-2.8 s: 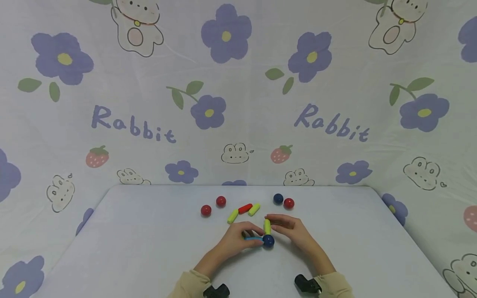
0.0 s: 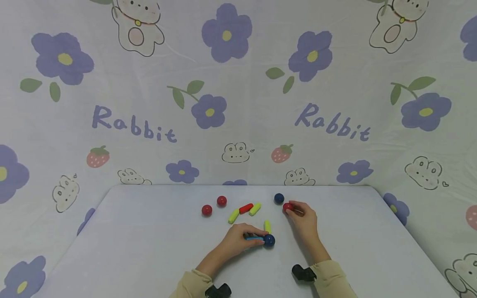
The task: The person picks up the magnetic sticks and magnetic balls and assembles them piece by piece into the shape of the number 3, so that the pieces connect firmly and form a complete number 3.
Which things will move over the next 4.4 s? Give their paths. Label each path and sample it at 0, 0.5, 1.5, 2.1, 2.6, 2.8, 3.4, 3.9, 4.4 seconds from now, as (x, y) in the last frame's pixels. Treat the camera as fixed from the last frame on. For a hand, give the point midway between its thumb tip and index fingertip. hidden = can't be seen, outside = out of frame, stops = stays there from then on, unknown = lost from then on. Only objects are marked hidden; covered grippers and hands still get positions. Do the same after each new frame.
red magnetic ball: (288, 208) (279, 210) (269, 214) stops
right hand: (288, 201) (281, 202) (271, 206) (269, 207) (268, 205) (267, 203) (262, 201) (259, 201) (255, 204)

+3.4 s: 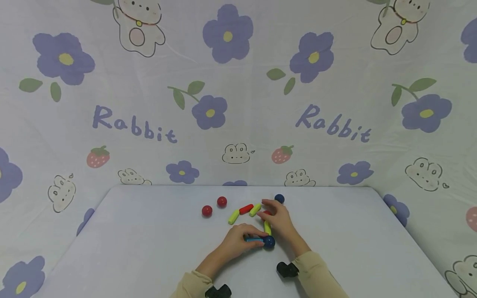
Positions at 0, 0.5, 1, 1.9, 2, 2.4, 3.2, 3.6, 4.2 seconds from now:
yellow magnetic stick: (255, 209) (255, 210) (254, 212) (257, 209) (257, 208) (259, 206) (264, 204) stops

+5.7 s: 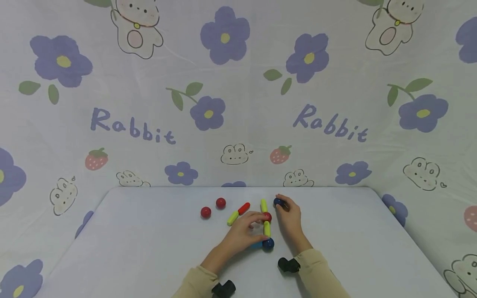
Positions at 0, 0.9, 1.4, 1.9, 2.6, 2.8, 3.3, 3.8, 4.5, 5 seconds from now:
dark blue magnetic ball: (278, 202) (277, 200) (271, 196) (267, 194) (263, 194) stops
left hand: (270, 220) (271, 221) (271, 221) (270, 221) (270, 221) (270, 221) (270, 221) (270, 221) (269, 217) (250, 201)
right hand: (278, 196) (278, 194) (273, 190) (271, 188) (267, 188) (266, 189) (266, 191) (267, 194) (267, 198) (267, 198)

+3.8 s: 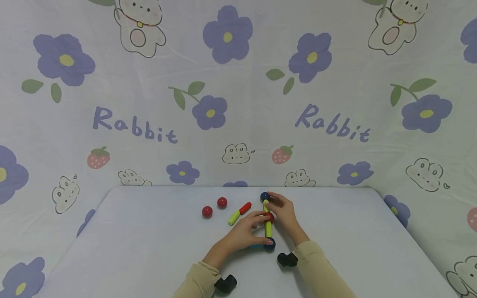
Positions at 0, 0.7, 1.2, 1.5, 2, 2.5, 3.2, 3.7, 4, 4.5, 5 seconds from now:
red magnetic stick: (245, 208) (245, 208) (245, 208) (245, 208) (245, 209) (245, 208) (245, 205) (246, 201) (247, 200) (249, 199) (251, 198)
left hand: (272, 221) (271, 216) (252, 201) (249, 202) (248, 205) (248, 205) (248, 201) (248, 198) (249, 196) stops

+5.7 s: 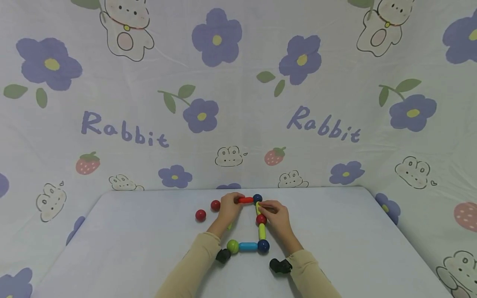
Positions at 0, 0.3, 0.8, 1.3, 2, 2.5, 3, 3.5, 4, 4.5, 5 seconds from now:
left hand: (247, 196) (246, 195) (247, 194) (246, 192) (244, 193) (240, 187) (233, 188) (228, 193) (227, 197) (227, 198) (233, 195)

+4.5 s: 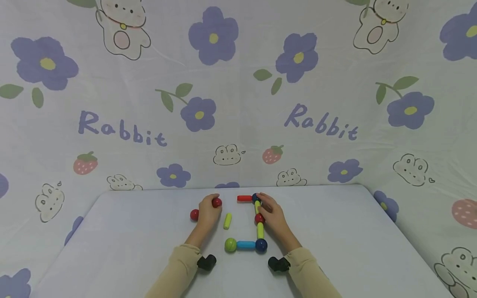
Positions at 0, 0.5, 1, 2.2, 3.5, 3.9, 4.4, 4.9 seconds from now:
red magnetic ball: (217, 202) (222, 199) (228, 198) (231, 198) stops
left hand: (226, 196) (231, 193) (237, 193) (240, 193) (234, 201) (235, 210) stops

